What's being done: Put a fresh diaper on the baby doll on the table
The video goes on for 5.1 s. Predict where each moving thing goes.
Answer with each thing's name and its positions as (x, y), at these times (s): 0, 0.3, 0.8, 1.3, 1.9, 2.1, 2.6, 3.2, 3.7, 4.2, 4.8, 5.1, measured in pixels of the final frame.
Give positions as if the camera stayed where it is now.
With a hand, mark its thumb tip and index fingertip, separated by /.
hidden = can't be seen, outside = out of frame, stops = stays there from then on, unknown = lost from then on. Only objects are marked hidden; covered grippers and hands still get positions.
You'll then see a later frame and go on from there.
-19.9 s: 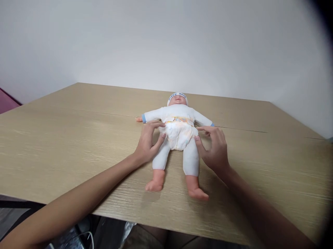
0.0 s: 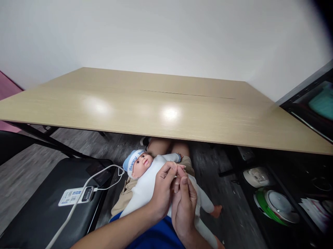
left hand: (177, 163)/(182, 171) (176, 164)/(179, 172) (179, 170)/(179, 175) (180, 171)/(177, 172) (178, 167)/(182, 171) (178, 168)/(181, 171) (180, 169)/(182, 171) (180, 170)/(182, 173) (175, 161)/(178, 167) (175, 164)/(178, 174) (174, 163)/(177, 180) (174, 163)/(177, 166)

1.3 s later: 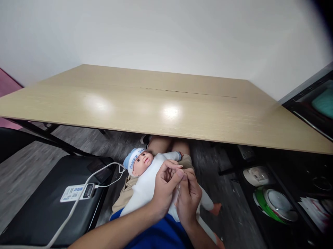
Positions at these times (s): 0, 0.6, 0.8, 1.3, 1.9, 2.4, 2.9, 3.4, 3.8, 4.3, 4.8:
left hand: (182, 169)/(178, 170) (179, 165)/(183, 169) (179, 166)/(183, 170) (181, 167)/(183, 169) (182, 168)/(183, 171) (176, 159)/(179, 166) (176, 162)/(179, 172) (175, 162)/(178, 178) (175, 161)/(178, 165) (178, 167)/(175, 171) (201, 204)/(191, 187)

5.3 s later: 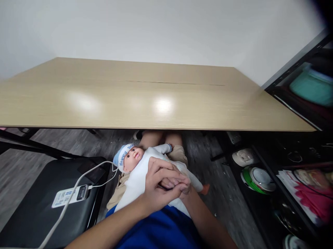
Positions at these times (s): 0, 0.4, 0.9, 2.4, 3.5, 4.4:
left hand: (185, 183)/(182, 176) (156, 149)/(157, 159) (163, 155)/(162, 162) (166, 157)/(166, 167) (159, 152)/(169, 150) (170, 160)/(175, 161)
right hand: (180, 180)/(174, 178) (168, 160)/(164, 164) (171, 163)/(169, 161) (170, 158)/(168, 150) (168, 157)/(173, 147) (178, 153)/(171, 161)

